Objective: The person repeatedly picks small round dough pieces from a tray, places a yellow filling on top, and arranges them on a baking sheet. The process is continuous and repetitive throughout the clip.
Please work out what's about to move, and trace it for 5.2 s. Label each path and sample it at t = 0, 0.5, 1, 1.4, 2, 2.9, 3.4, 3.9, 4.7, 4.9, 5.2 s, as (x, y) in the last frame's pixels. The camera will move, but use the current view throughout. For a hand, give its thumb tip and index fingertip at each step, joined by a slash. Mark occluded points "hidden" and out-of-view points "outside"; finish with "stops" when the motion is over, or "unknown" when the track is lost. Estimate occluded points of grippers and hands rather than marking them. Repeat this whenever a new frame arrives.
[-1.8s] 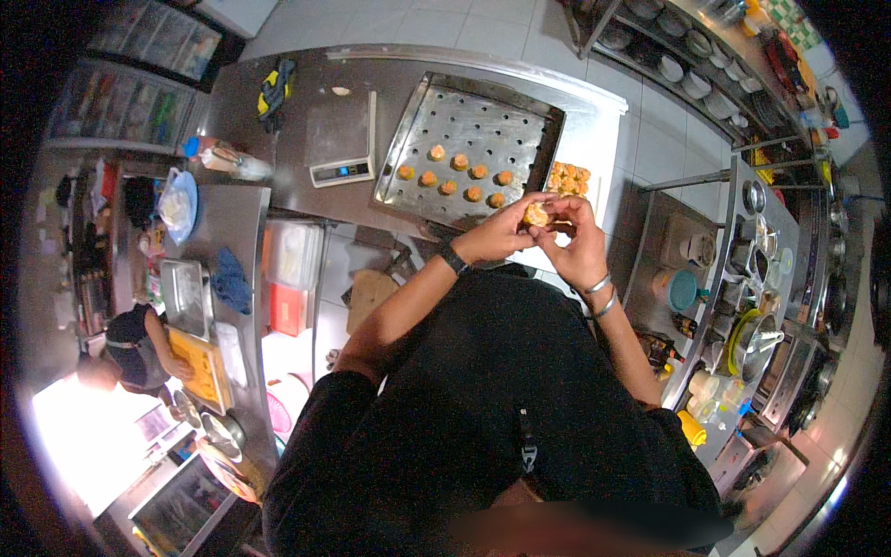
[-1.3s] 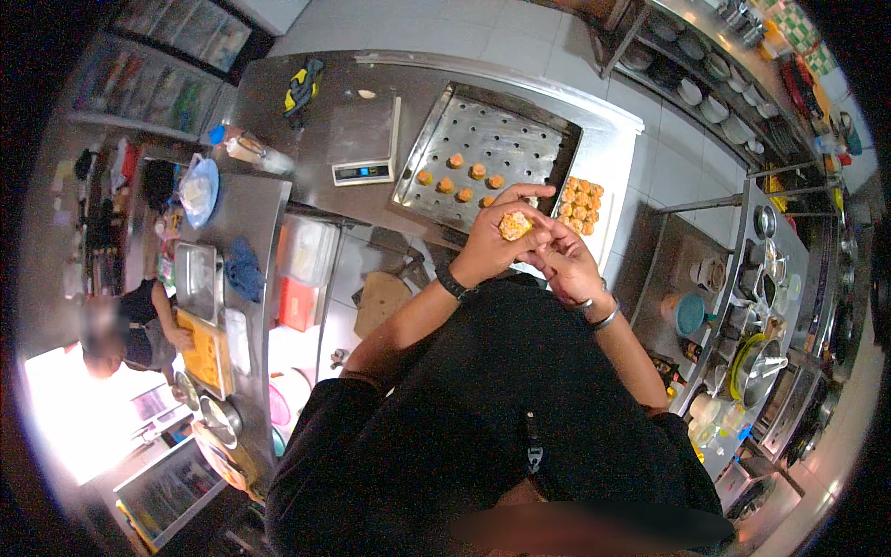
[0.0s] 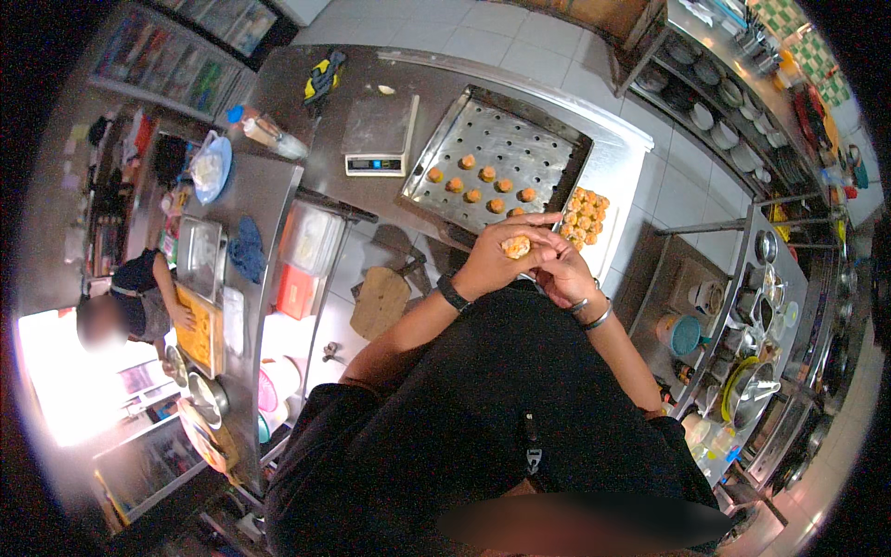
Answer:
yellow-wrapped dumpling: (517, 246) (512, 248) (512, 246) (521, 250) (514, 240) (515, 241) (495, 230) (467, 213) (448, 190) (452, 158) (447, 154)
left hand: (550, 257)/(551, 242) (546, 259)/(550, 245) (547, 256)/(551, 243) (554, 263)/(557, 244) (536, 240)/(524, 237) (543, 246)/(523, 245) (528, 231)/(519, 238) (445, 193)/(492, 210) (453, 196)/(460, 181) (435, 190)/(443, 182) (422, 201)/(431, 198)
right hand: (533, 258)/(523, 233) (532, 259)/(515, 236) (534, 254)/(519, 237) (535, 255)/(520, 242) (530, 239)/(547, 217) (508, 248)/(534, 212) (534, 230)/(554, 206) (479, 239)/(484, 181) (461, 197)/(452, 183) (465, 167)/(461, 157) (461, 161)/(456, 153)

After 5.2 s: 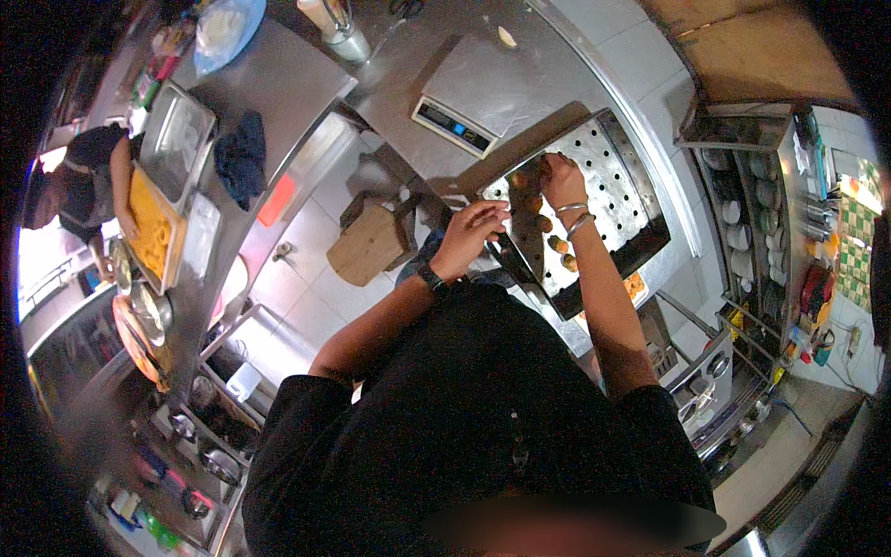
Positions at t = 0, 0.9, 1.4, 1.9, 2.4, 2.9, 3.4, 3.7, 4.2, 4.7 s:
yellow-wrapped dumpling: hidden hidden (580, 305) (581, 290) (596, 334) (595, 322) (609, 340) (601, 347) (596, 334) (597, 338)
left hand: (500, 214)/(506, 207) (504, 227)/(509, 217) (573, 278)/(562, 288) (567, 300)/(563, 298) (585, 350)/(623, 316) (609, 345)/(604, 334) (610, 346)/(606, 336) (600, 347)/(605, 336) (613, 353)/(626, 346) (606, 363)/(616, 347)
right hand: (546, 172)/(546, 161) (577, 192)/(582, 176) (578, 316)/(594, 317) (573, 295)/(580, 296) (600, 353)/(612, 334) (628, 375)/(648, 366) (586, 387)/(618, 362) (581, 386)/(615, 358) (605, 353)/(621, 329) (596, 353)/(606, 324)

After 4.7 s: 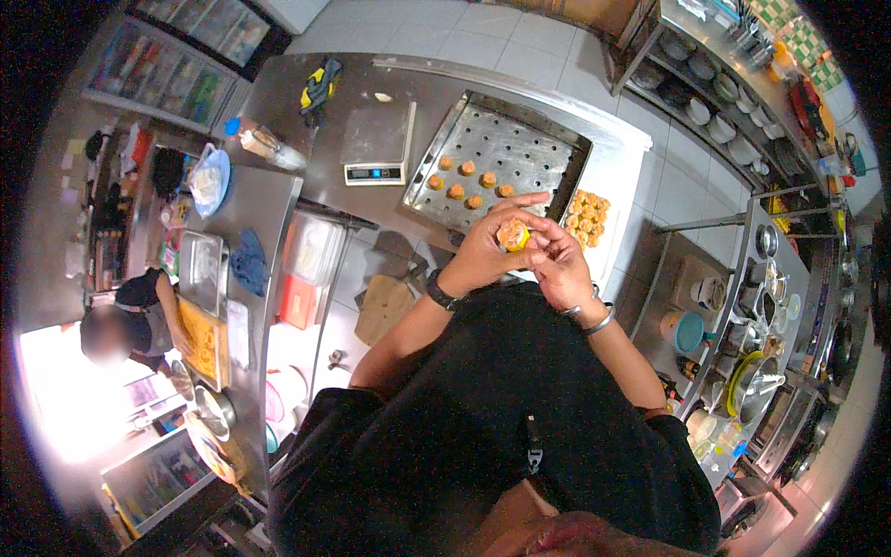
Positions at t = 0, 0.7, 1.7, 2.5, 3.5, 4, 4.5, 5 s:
yellow-wrapped dumpling: (512, 235) (503, 235) (492, 236) (513, 245) (490, 247) (490, 249) (484, 244) (508, 245)
left hand: (542, 254)/(541, 233) (503, 207)/(543, 207) (505, 216)/(534, 213) (542, 261)/(538, 246) (512, 233)/(532, 225) (521, 249)/(534, 241) (487, 217)/(512, 240) (486, 219)/(520, 220)
right hand: (529, 252)/(526, 224) (511, 253)/(532, 238) (509, 254)/(514, 228) (521, 252)/(515, 228) (506, 261)/(508, 244) (505, 266)/(504, 252) (503, 264)/(526, 250) (508, 261)/(509, 217)

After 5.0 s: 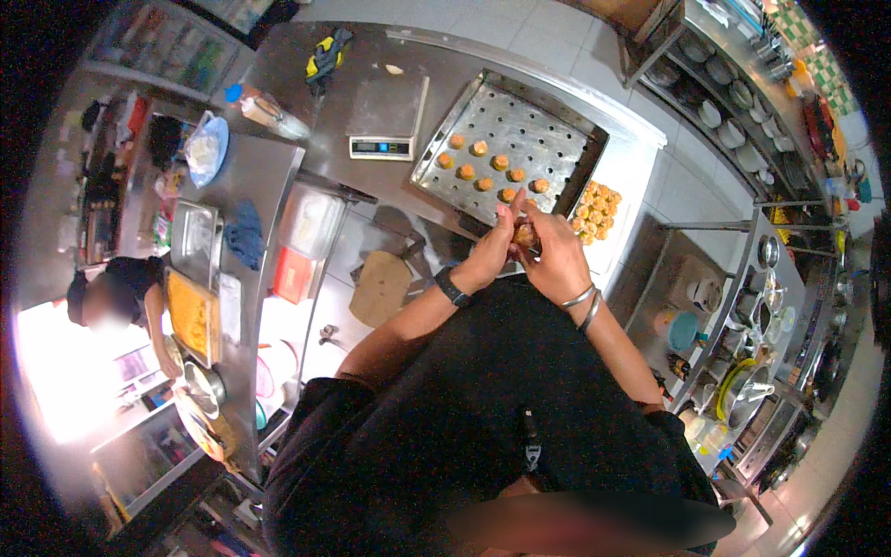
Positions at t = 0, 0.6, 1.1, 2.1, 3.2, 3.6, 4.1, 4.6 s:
yellow-wrapped dumpling: (525, 234) (532, 181) (553, 167) stops
yellow-wrapped dumpling: hidden hidden hidden (590, 251) (534, 219) (530, 217) (536, 225) (534, 227)
left hand: (501, 203)/(533, 206) (499, 209)/(507, 198) (464, 210)/(472, 205) (518, 216)/(523, 212) (558, 241)/(562, 216) (556, 232)/(549, 223) (559, 235)/(548, 226) (553, 239)/(552, 230)
right hand: (520, 249)/(526, 204) (542, 197)/(537, 185) (558, 173)/(559, 164) (576, 252)/(598, 244) (547, 244)/(564, 203) (524, 268)/(547, 204) (530, 269)/(539, 219) (536, 268)/(542, 232)

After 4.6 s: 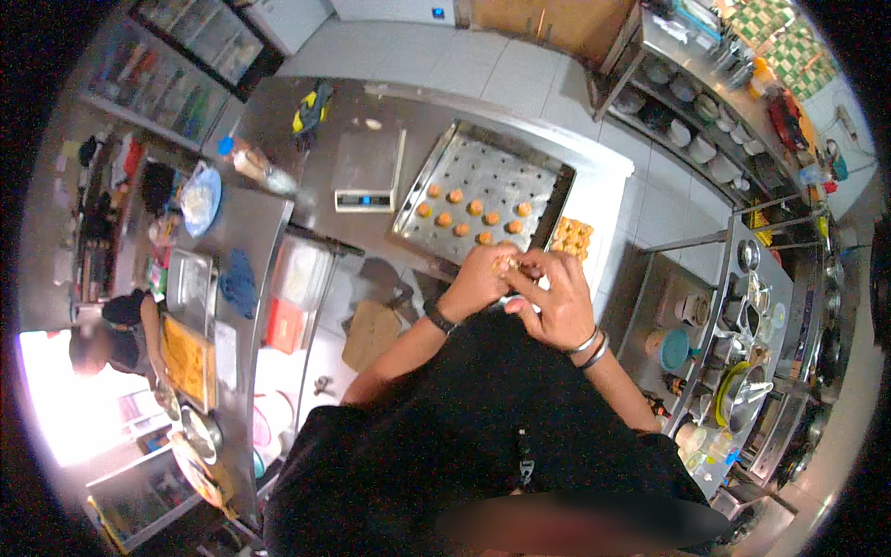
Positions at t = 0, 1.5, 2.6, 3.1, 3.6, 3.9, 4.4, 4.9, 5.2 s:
yellow-wrapped dumpling: (505, 265) (498, 279) (496, 277) (501, 278) (494, 273) (482, 266) (485, 269) (497, 274) (489, 276)
left hand: (525, 274)/(524, 266) (532, 290)/(530, 279) (529, 285)/(532, 273) (532, 292)/(535, 277) (521, 283)/(534, 271) (506, 258)/(519, 256) (504, 252)/(522, 262) (520, 282)/(532, 272) (500, 251)/(530, 260)
right hand: (509, 302)/(511, 267) (506, 291)/(498, 262) (510, 288)/(498, 266) (511, 289)/(495, 270) (505, 287)/(494, 269) (506, 279)/(497, 261) (500, 287)/(497, 275) (501, 297)/(500, 282) (499, 294)/(508, 277)

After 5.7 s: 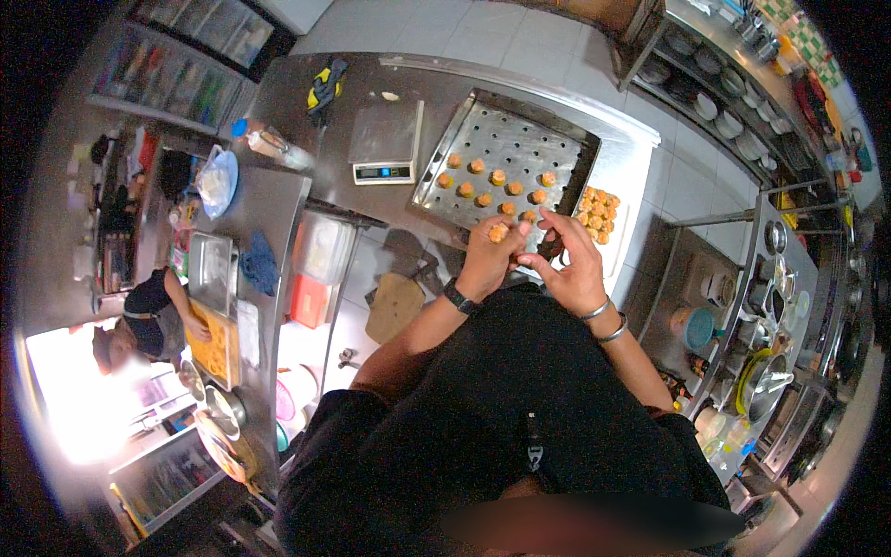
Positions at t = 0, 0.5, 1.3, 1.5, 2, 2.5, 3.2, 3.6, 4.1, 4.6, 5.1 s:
yellow-wrapped dumpling: (498, 233) (510, 224) (531, 170) (532, 170) (525, 169) stops
yellow-wrapped dumpling: (603, 238) (603, 238) (603, 238) (603, 238) (603, 238) (603, 238) (607, 245) (571, 242) (533, 236) (533, 241) (511, 244)
left hand: (522, 224)/(522, 232) (491, 207)/(529, 206) (505, 267)/(508, 243) (506, 259)/(506, 236) (515, 266)/(520, 239) (492, 279)/(480, 267) (522, 276)/(525, 248) (582, 267)/(591, 201) (564, 254)/(554, 233) (564, 253)/(555, 241) (557, 251)/(535, 254)
right hand: (525, 263)/(544, 212) (512, 243)/(513, 211) (541, 182)/(532, 169) (540, 191)/(533, 175) (546, 165)/(535, 144) (614, 250)/(623, 236) (599, 250)/(614, 240) (573, 259)/(589, 214) (536, 287)/(548, 228) (532, 289)/(533, 237) (680, 234)/(661, 251)

